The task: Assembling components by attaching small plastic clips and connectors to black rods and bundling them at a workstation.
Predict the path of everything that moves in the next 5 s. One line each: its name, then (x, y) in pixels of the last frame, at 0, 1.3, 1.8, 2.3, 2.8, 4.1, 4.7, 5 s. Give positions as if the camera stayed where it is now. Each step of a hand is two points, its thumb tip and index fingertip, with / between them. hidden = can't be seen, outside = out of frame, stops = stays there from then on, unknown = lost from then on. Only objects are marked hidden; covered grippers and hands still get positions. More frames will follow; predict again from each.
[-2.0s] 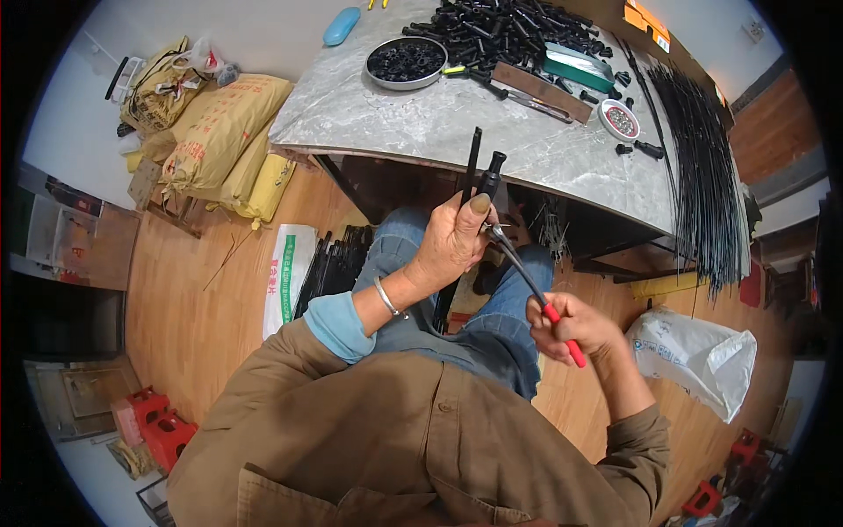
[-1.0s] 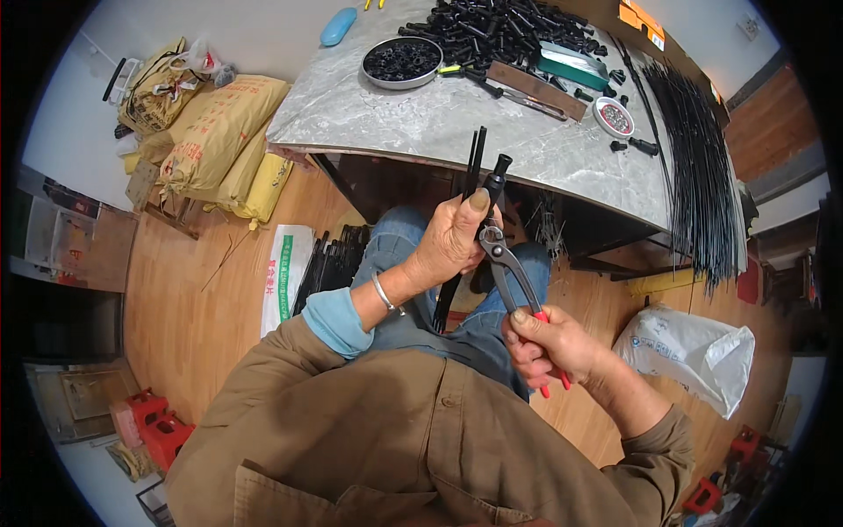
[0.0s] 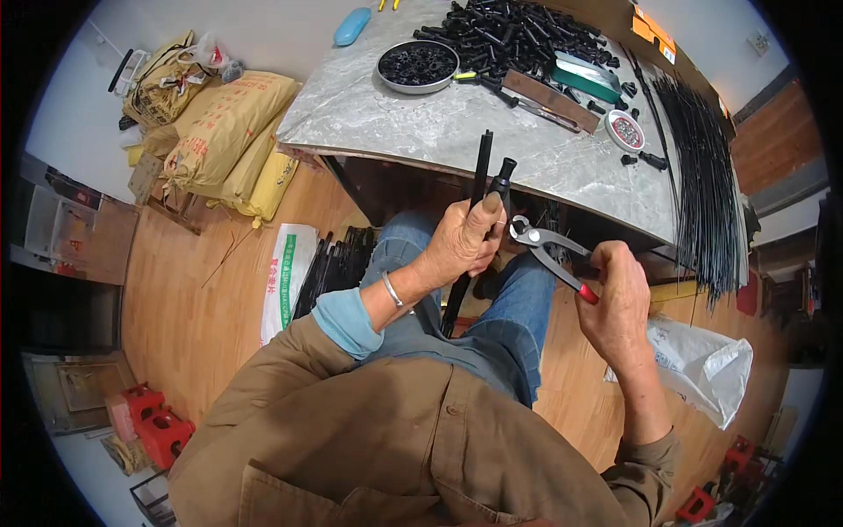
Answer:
red-handled end-cutting pliers: (566, 261) (544, 276) (538, 272) (540, 272) (558, 275) (542, 316) (532, 299) (528, 285)
bundle of black umbrella ribs and shaft: (476, 237) (476, 237) (477, 239) (473, 240) (473, 251) (481, 256) (477, 246) (474, 233)
left hand: (492, 200)/(500, 230) (516, 209)/(501, 227) (511, 205)/(507, 224) (496, 198)/(506, 232) (516, 222)/(511, 234) (506, 213)/(518, 249) (499, 198)/(517, 248) (495, 185)/(509, 227)
right hand: (593, 286)/(601, 261) (553, 300)/(566, 287) (552, 308)/(554, 285) (552, 307)/(559, 302) (564, 312)/(571, 292) (546, 332)/(524, 350) (524, 313)/(520, 340) (520, 299)/(525, 315)

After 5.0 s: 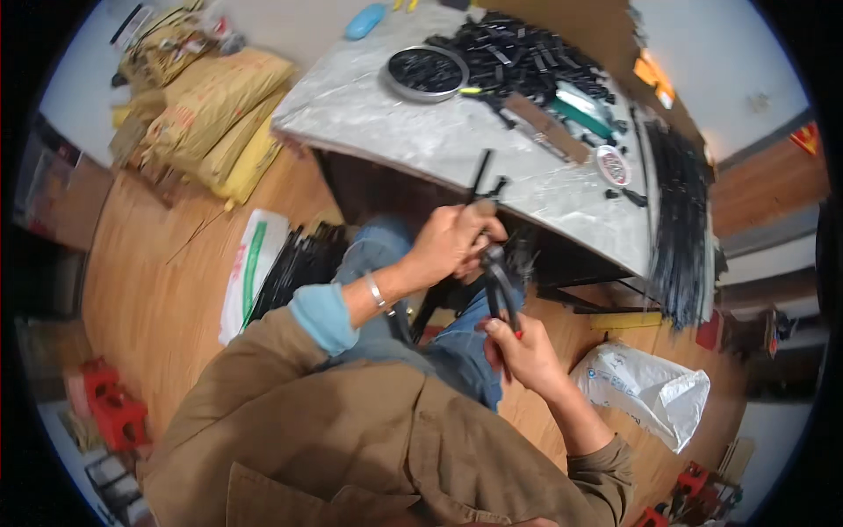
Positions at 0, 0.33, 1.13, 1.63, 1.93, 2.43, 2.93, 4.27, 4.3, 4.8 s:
red-handled end-cutting pliers: (503, 303) (621, 186) (619, 151) (563, 233) (536, 243) (531, 249) (532, 249) (497, 302) (495, 306) (509, 290)
bundle of black umbrella ribs and shaft: (458, 248) (466, 249) (477, 243) (462, 245) (459, 256) (456, 263) (458, 263) (425, 242) (426, 243) (438, 250)
left hand: (486, 205)/(492, 246) (494, 207)/(499, 247) (511, 206)/(511, 243) (490, 212)/(502, 224) (487, 226)/(496, 233) (489, 224)/(500, 232) (493, 226)/(502, 226) (442, 187)/(467, 238) (445, 189)/(470, 240) (463, 204)/(479, 249)
right hand: (495, 316)/(497, 332) (620, 199)/(624, 198) (618, 160)/(624, 166) (561, 214)/(546, 233) (519, 229)/(499, 240) (507, 233)/(494, 241) (509, 230)/(498, 238) (485, 320)/(473, 301) (485, 320)/(471, 303) (492, 312)/(493, 318)

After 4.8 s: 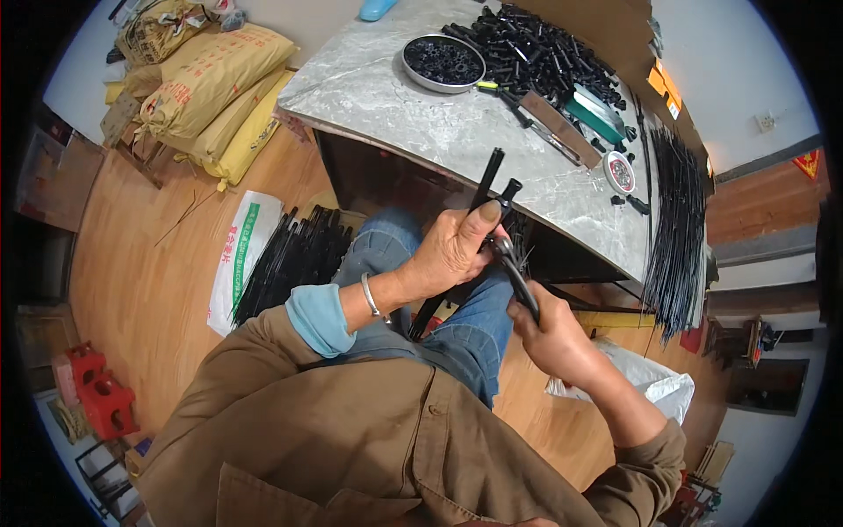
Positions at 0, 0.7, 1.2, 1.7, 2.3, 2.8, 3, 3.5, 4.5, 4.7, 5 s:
red-handled end-cutting pliers: (524, 292) (542, 314) (558, 197) (553, 185) stops
bundle of black umbrella ribs and shaft: (461, 250) (471, 256) (447, 222) (455, 148) (534, 288) (474, 284) (475, 286) (472, 290) (476, 282) (467, 287) (465, 292)
left hand: (494, 207)/(499, 251) (501, 209)/(503, 256) (488, 179)/(471, 197) (361, 1)/(390, 43) (559, 304)/(574, 280) (514, 259)/(512, 255) (518, 254)/(497, 261) (517, 241)/(510, 251) (518, 220)/(514, 239) (527, 233)/(516, 246) (540, 239)/(520, 247)
right hand: (507, 313)/(506, 319) (521, 320)/(517, 326) (529, 192)/(558, 190) (460, 304)/(448, 275) (498, 273)/(503, 275) (495, 268)/(499, 264) (496, 273)/(493, 267) (492, 269)/(507, 276) (514, 260)/(505, 248) (493, 260)/(493, 263) (502, 256)/(503, 261)

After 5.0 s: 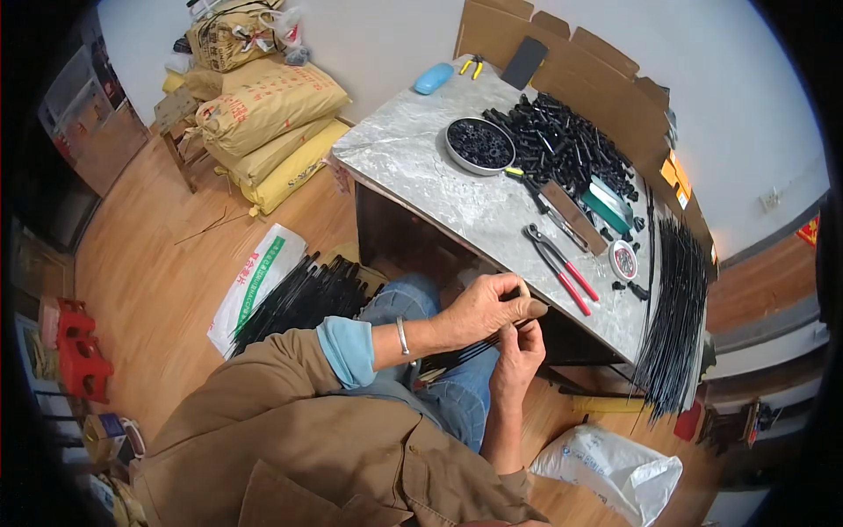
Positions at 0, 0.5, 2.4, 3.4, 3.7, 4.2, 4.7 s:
bundle of black umbrella ribs and shaft: (469, 348) (470, 336) (483, 319) (481, 319) (484, 318) (484, 321) (486, 334)
round black plastic notch cap: hidden hidden (507, 266) (512, 270) (517, 269) (517, 272) (515, 297)
left hand: (540, 307)/(522, 313) (518, 222)/(514, 218) (509, 255)/(514, 263) (512, 258)/(515, 264) (515, 275)/(520, 266) (516, 278)/(520, 268) (520, 298)/(527, 296)
right hand: (506, 322)/(506, 326) (498, 314)/(499, 316) (493, 291)/(488, 295) (487, 290)/(484, 295) (501, 289)/(493, 293) (502, 291)/(495, 297) (493, 309)/(495, 322)

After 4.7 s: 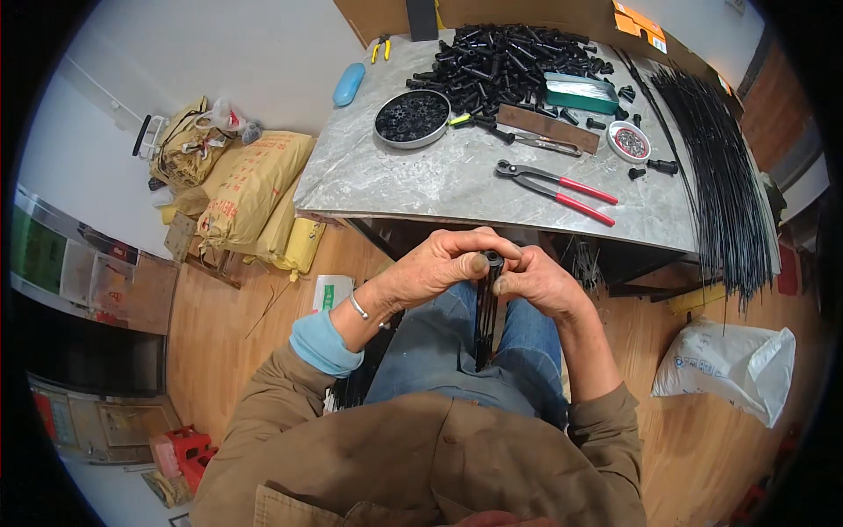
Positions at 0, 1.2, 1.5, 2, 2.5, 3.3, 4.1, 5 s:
red-handled end-cutting pliers: (556, 188) (556, 188) (556, 188) (556, 188) (556, 188) (553, 184) (537, 245) (516, 314)
bundle of black umbrella ribs and shaft: (486, 308) (478, 304) (470, 308) (454, 303) (434, 307) (438, 308) (438, 301) (440, 308)
round black plastic notch cap: (491, 258) (471, 242) (468, 245) (438, 233) (430, 248) (435, 248) hidden hidden
left hand: (489, 260)/(513, 247) (475, 259)/(482, 243) (477, 264)/(481, 254) (449, 239)/(467, 251) (429, 249)/(455, 260) (420, 243)/(462, 261) (427, 223)/(471, 243) (448, 234)/(480, 249)
right hand: (486, 277)/(499, 287) (484, 264)/(488, 272) (479, 276)/(487, 289) (483, 256)/(492, 250) (459, 247)/(465, 264) (561, 191)/(574, 187) (559, 256)/(562, 239) (523, 344)/(530, 335)

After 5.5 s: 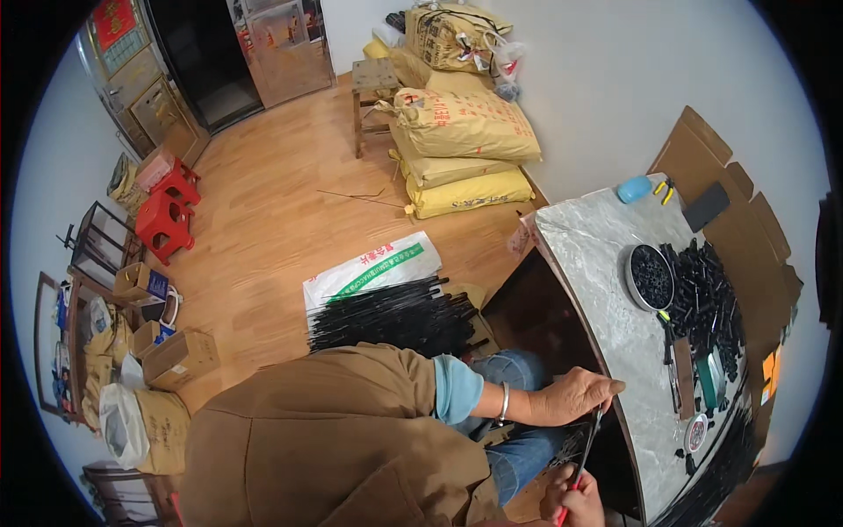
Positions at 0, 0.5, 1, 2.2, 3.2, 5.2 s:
red-handled end-cutting pliers: (581, 464) (591, 470) (597, 455) (569, 472) (599, 440) (628, 425)
left hand: (620, 384)/(597, 411) (611, 391)/(602, 403) (612, 387)/(588, 412) (618, 390)/(585, 426) (606, 359)/(588, 398) (619, 397)/(625, 399)
right hand: (568, 487)/(560, 483) (574, 481)/(579, 470) (579, 476)/(593, 459) (566, 477)/(543, 468) (604, 445)/(609, 441) (640, 409)/(628, 410)

